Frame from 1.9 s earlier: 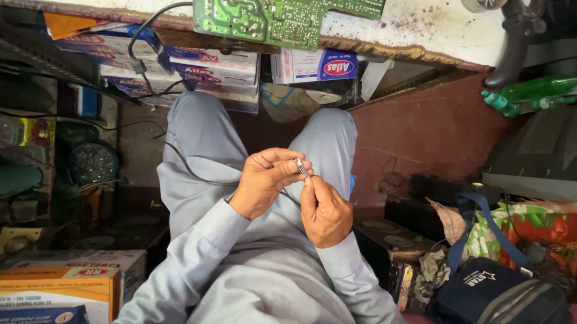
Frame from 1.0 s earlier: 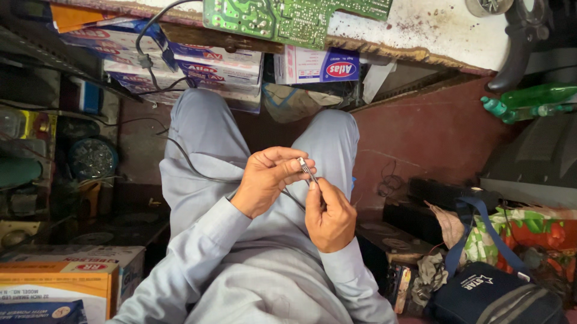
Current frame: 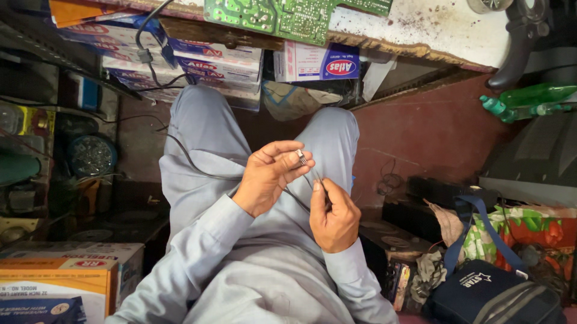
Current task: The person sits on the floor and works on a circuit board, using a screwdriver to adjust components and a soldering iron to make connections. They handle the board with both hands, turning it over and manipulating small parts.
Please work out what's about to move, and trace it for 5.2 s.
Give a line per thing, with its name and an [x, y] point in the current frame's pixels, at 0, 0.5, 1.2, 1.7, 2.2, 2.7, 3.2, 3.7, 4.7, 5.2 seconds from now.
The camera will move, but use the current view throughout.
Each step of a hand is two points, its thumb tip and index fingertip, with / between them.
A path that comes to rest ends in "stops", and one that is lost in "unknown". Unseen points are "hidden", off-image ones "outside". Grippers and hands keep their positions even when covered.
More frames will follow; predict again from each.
small black transistor: [302, 157] [304, 163] stops
left hand: [293, 156]/[298, 146] [298, 157]/[297, 158] [293, 158]/[295, 157] [296, 160]/[297, 161] [298, 162]/[299, 163] [298, 161]/[297, 166] [296, 163]/[300, 162] stops
right hand: [318, 185]/[323, 180] [323, 180]/[317, 176] [320, 179]/[321, 171] [311, 183]/[314, 173] [310, 183]/[314, 173] [309, 184]/[312, 176] [310, 183]/[313, 176] [325, 186]/[328, 178] [308, 184]/[311, 175] [308, 184]/[309, 176]

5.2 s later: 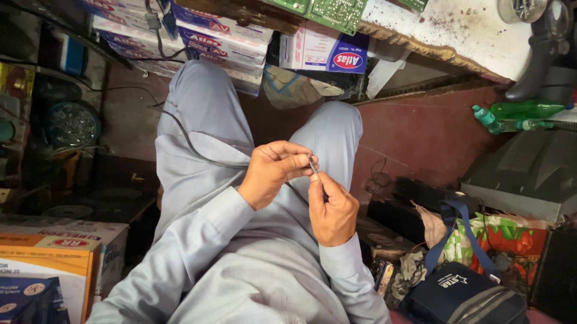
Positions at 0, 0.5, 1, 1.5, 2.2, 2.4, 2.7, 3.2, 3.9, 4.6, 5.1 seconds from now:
small black transistor: [311, 160] [308, 157] [301, 154] [305, 156] [310, 159] [312, 161] [313, 163] [312, 163] [312, 165] [304, 162] [305, 163]
metal tweezers: [316, 173] [317, 172] [328, 175] [321, 172] [317, 171] [317, 169] [316, 165] [316, 164] [316, 163] [330, 170] [331, 166]
left hand: [303, 156]/[308, 152] [299, 153]/[305, 150] [292, 148]/[300, 138] [296, 149]/[298, 153] [301, 152]/[305, 155] [303, 155]/[306, 157] [306, 160]/[309, 158] [305, 160]/[308, 160] [307, 160]/[308, 160] [298, 155]/[301, 154] [298, 158]/[304, 155]
right hand: [316, 179]/[316, 170] [317, 179]/[317, 175] [328, 180]/[324, 174] [320, 178]/[321, 173] [317, 177]/[311, 178] [316, 175]/[310, 175] [316, 170]/[312, 172] [318, 167]/[316, 168] [318, 168]/[309, 174] [327, 175]/[323, 174] [327, 172]/[323, 170]

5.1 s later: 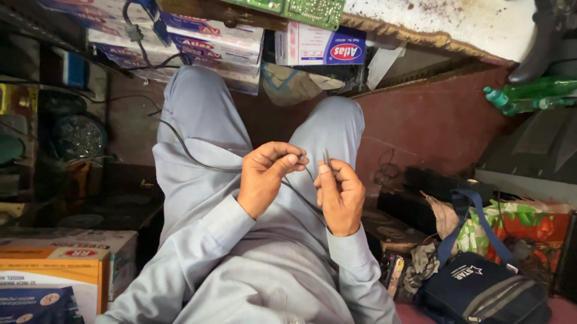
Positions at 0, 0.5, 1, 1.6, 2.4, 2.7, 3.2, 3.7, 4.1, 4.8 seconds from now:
small black transistor: [300, 159] [299, 157] [298, 160] [299, 157] [300, 158] [298, 157] [297, 156] [296, 155] [293, 153] [283, 139]
metal tweezers: [326, 161] [320, 167] [313, 166] [307, 167] [306, 167] [305, 167] [335, 165] [320, 175] [375, 137] outside
left hand: [293, 155]/[298, 152] [290, 154]/[298, 147] [289, 157]/[300, 151] [292, 157]/[301, 147] [294, 158]/[301, 150] [293, 157]/[299, 150] [290, 155]/[297, 146] [290, 154]/[295, 145] [285, 154]/[294, 143] [278, 146]/[281, 135]
right hand: [323, 168]/[319, 166] [318, 172]/[324, 165] [314, 171]/[315, 162] [310, 172]/[312, 167] [309, 173]/[311, 166] [306, 172]/[309, 163] [334, 171]/[335, 163] [315, 175]/[322, 168] [365, 149]/[369, 132] outside

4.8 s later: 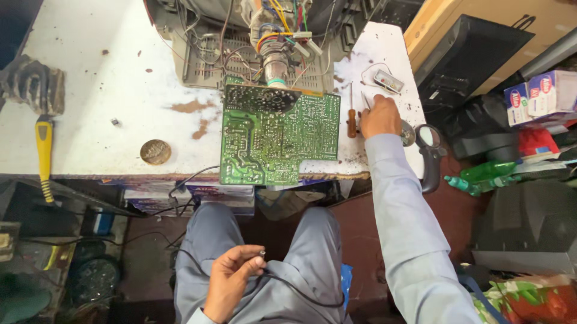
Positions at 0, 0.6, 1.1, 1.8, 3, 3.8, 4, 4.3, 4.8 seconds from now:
small black transistor: [262, 254] [261, 240] [256, 228] hidden [351, 201] [270, 187] [260, 177] [272, 185] [278, 185]
metal tweezers: [367, 103] [359, 118] stops
large green and tan circuit board: [278, 137] [278, 137] [278, 137] [273, 152] [249, 193] [215, 175] [213, 177] [217, 171] [219, 173]
left hand: [259, 261]/[261, 250] [258, 250]/[257, 241] [231, 240]/[230, 228] [220, 142]/[224, 139] [319, 236]/[315, 223] [269, 224]/[253, 208] [265, 221]/[228, 189] [274, 213]/[228, 181] [269, 214]/[236, 185]
right hand: [367, 108]/[375, 100] [267, 239]/[261, 234] [266, 225]/[263, 222] [331, 167]/[330, 164] [359, 206]/[351, 202] [280, 189]/[279, 181] [271, 177]/[269, 171] [280, 185]/[277, 179] [286, 183]/[284, 176]

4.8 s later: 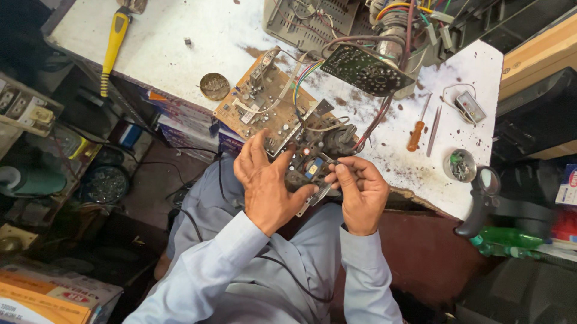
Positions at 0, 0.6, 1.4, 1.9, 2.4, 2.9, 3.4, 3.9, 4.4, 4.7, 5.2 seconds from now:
left hand: [314, 190]/[293, 151] [297, 184]/[284, 172] [284, 180]/[278, 167] [283, 179]/[279, 167] [283, 180]/[279, 167] [284, 179]/[279, 166] [284, 180]/[279, 167] [283, 181]/[277, 163] stops
right hand: [341, 167]/[341, 160] [309, 152]/[308, 144] [301, 147]/[297, 140] [303, 148]/[299, 141] [302, 150]/[298, 142] [303, 150]/[298, 142] [301, 151]/[298, 143] [300, 151]/[297, 143] [302, 149]/[301, 144] [304, 148]/[302, 141] [307, 150]/[305, 142]

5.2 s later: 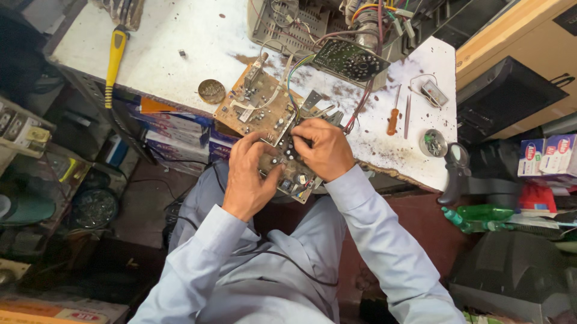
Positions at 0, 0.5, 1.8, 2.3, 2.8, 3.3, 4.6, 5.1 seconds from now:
left hand: [280, 169]/[272, 153] [281, 168]/[273, 153] [281, 168]/[272, 152] [280, 168]/[273, 152] [281, 169]/[275, 152] [285, 169]/[286, 148] [280, 171]/[285, 139] [284, 168]/[287, 141]
right hand: [297, 139]/[294, 131] [296, 139]/[292, 133] [296, 140]/[292, 135] [294, 141]/[292, 133] [294, 137]/[292, 131] [295, 136]/[295, 129] [375, 152]/[379, 146] [410, 128]/[415, 130]

